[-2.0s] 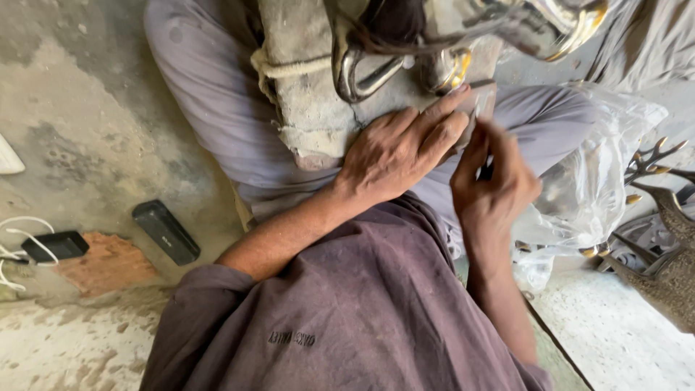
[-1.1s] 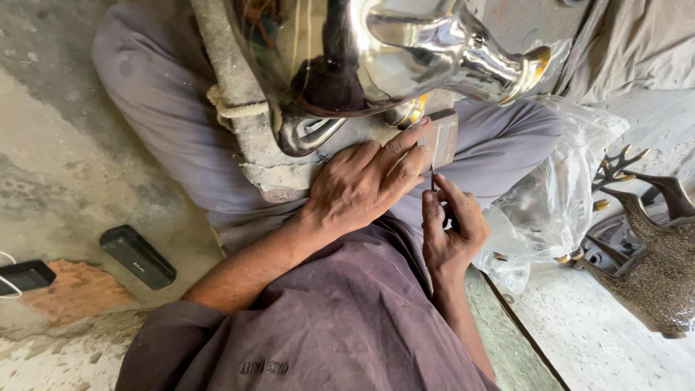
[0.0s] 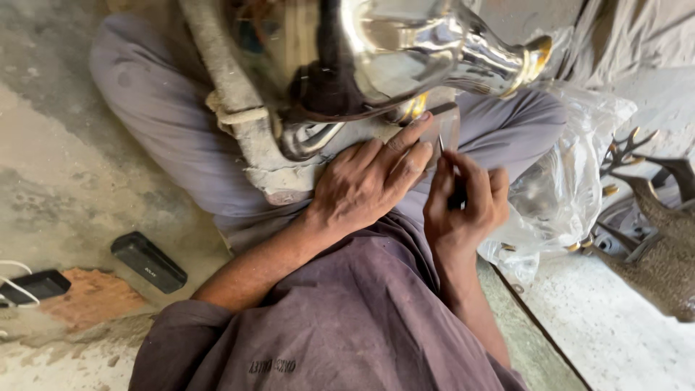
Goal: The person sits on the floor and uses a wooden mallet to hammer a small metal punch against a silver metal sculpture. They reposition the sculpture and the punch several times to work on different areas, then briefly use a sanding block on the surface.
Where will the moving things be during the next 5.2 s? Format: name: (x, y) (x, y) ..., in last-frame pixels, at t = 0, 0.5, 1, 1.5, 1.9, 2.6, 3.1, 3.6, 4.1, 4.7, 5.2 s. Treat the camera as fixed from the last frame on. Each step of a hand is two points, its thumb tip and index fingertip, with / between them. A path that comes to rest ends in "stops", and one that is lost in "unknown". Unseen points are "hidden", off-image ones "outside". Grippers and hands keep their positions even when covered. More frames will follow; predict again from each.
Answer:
small metal punch: (444, 155) (444, 170) (450, 144) (440, 167) (451, 169) (456, 167) (413, 211) (474, 179) (523, 202) hidden hidden
brown sanding block: (443, 130) (444, 128) (444, 126) (444, 129) (445, 127) (447, 124) (438, 149) (438, 149) (444, 149) (204, 239) (196, 233)
left hand: (412, 158)/(418, 141) (413, 155)/(419, 141) (411, 156)/(417, 140) (417, 156)/(418, 141) (412, 156)/(419, 139) (415, 145)/(430, 129) (407, 233)/(409, 203) (408, 204)/(401, 178) (434, 185)/(449, 150) (218, 231)/(177, 226) (203, 226)/(178, 220)
right hand: (444, 163)/(449, 160) (449, 162)/(451, 160) (449, 159)/(452, 159) (449, 160)/(450, 157) (448, 163)/(449, 160) (449, 156)/(452, 152) (407, 227)/(410, 208) (468, 187)/(471, 180) (511, 198)/(521, 194) (428, 254)/(429, 255) (417, 260)/(420, 266)

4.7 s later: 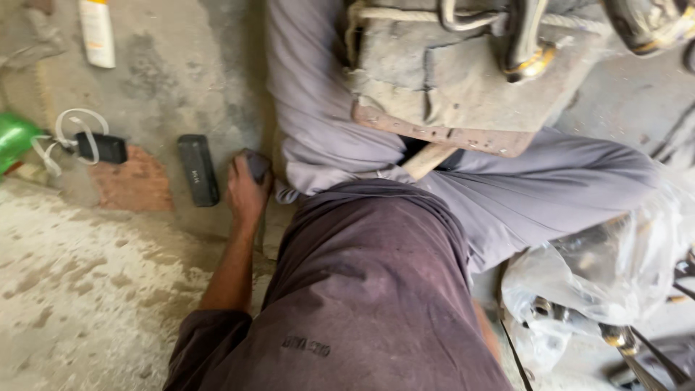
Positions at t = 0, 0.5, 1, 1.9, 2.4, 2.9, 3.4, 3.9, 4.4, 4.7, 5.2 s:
silver metal animal sculpture: (543, 22) (543, 22) (543, 22) (543, 22) (543, 22) (543, 22) (543, 22) (543, 22) outside outside outside
dark rag: hidden hidden (500, 320) hidden hidden hidden (268, 241) hidden hidden hidden hidden
left hand: (272, 162)/(243, 138) (265, 147)/(250, 129) (290, 126)/(286, 112) outside outside/(455, 375) unknown
right hand: (448, 287)/(449, 291) (437, 284)/(438, 293) (527, 331)/(517, 312) (636, 342)/(614, 344) (614, 319)/(611, 321) (625, 284)/(617, 267) outside unknown

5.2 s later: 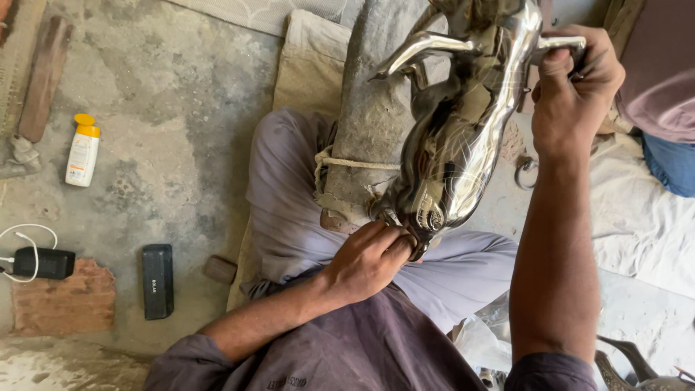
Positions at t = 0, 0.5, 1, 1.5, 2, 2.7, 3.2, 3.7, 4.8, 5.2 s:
silver metal animal sculpture: (472, 114) (474, 105) (495, 115) (461, 128) (445, 150) stops
small metal punch: hidden hidden hidden hidden outside hidden hidden hidden (552, 325) (413, 332)
knotted white rope: (356, 164) (376, 164) (316, 174) (345, 241) (395, 340) (451, 146) (419, 148) (382, 130) (412, 140) (412, 140)
left hand: (412, 252)/(407, 244) (362, 173)/(365, 158) (355, 230)/(358, 220) (389, 351)/(379, 329) (354, 347)/(344, 324) (353, 142)/(345, 118) (338, 113)/(329, 112) (289, 82)/(286, 75) (270, 166)/(279, 147) (401, 330)/(418, 307)
right hand: (554, 38)/(543, 35) (466, 244)/(456, 243) (437, 240)/(440, 234) (391, 257)/(403, 238) (435, 375)/(448, 374) (520, 184)/(541, 198) (476, 218)/(481, 220) (592, 328)/(582, 316) (575, 326)/(556, 323) (443, 336)/(446, 325)

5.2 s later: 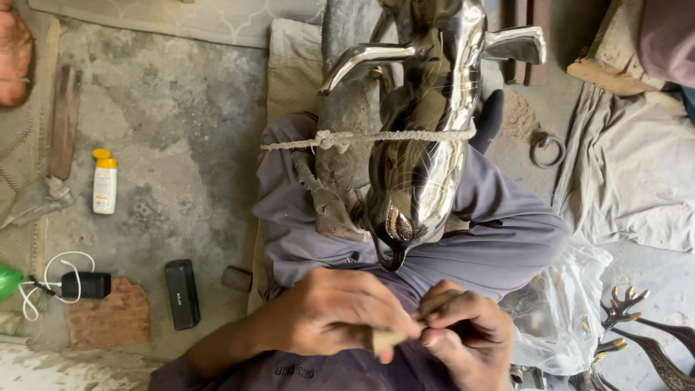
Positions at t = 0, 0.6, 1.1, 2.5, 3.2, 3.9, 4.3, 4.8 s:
small metal punch: (396, 335) (308, 241) (329, 224) (509, 130) (532, 136) (528, 135) (508, 128) (521, 142)
wooden mallet stick: hidden hidden (437, 277) (628, 105) (521, 186) (626, 113) (614, 86) (549, 152)
left hand: (379, 334)/(393, 309) (332, 260)/(314, 227) (361, 246)/(335, 206) (506, 170)/(496, 139) (517, 163)/(532, 137) (511, 172)/(505, 140) (494, 172)/(480, 142) (472, 199)/(453, 181)
right hand: (432, 337)/(438, 324) (359, 218)/(368, 193) (430, 248)/(422, 243) (608, 167)/(642, 123) (530, 220)/(547, 192) (606, 177)/(632, 132) (634, 145)/(662, 84) (665, 162)/(655, 110)

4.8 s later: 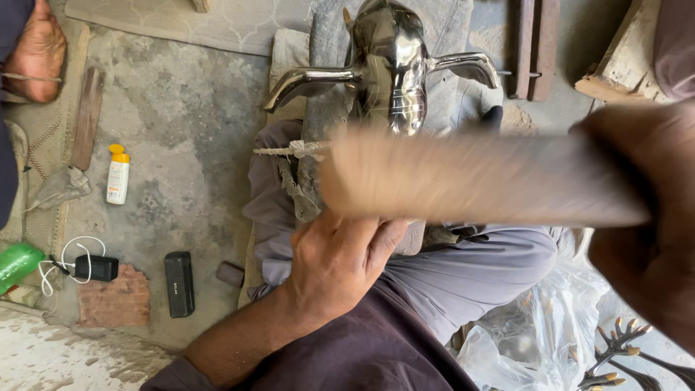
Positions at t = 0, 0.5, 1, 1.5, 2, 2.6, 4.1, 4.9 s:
small metal punch: (461, 167) (475, 182) (481, 199) (459, 180) (472, 180) (418, 173) (412, 170) (457, 208)
wooden mallet stick: (483, 179) (616, 166) (570, 214) (475, 219) (582, 179) (591, 120) (559, 192) (519, 171)
left hand: (406, 221)/(385, 202) (440, 196)/(447, 178) (442, 215)/(458, 192) (441, 214)/(454, 166) (439, 204)/(455, 174) (421, 211)/(408, 166) (423, 202)/(423, 173) (408, 223)/(399, 187)
right hand: (604, 197)/(591, 144) (578, 229)/(591, 193) (542, 249)/(565, 217) (498, 244)/(511, 210) (559, 216)/(575, 192) (608, 178)/(621, 123) (554, 227)/(578, 193) (561, 188)/(560, 154)

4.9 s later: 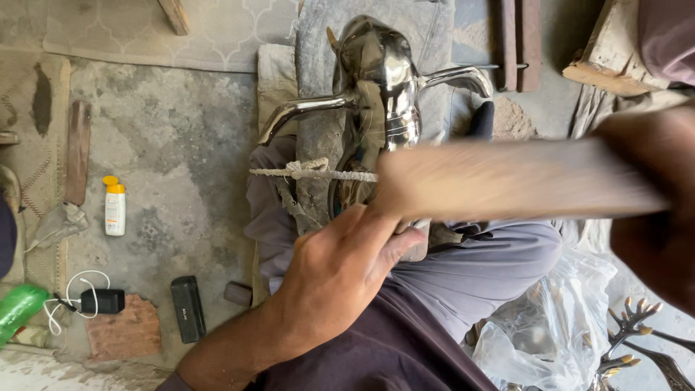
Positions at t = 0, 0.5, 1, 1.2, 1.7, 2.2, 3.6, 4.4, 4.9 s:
small metal punch: (464, 223) (493, 243) (483, 205) (457, 207) (441, 205) hidden (445, 208) (348, 270) hidden
wooden mallet stick: (521, 179) (550, 252) (459, 258) (466, 245) (536, 186) (471, 246) (565, 198) (427, 328) (429, 258)
left hand: (416, 242)/(404, 208) (453, 235)/(470, 223) (466, 238)/(479, 211) (441, 249)/(459, 199) (425, 243)/(424, 203) (380, 265)/(366, 240) (429, 250)/(439, 199) (380, 288)/(378, 277) (391, 266)/(370, 248)
right hand: (565, 193)/(562, 160) (538, 271)/(553, 253) (469, 277)/(487, 256) (477, 262)/(490, 237) (560, 220)/(569, 185) (564, 240)/(561, 178) (519, 241)/(535, 213) (563, 228)/(554, 194) (548, 238)/(530, 170)

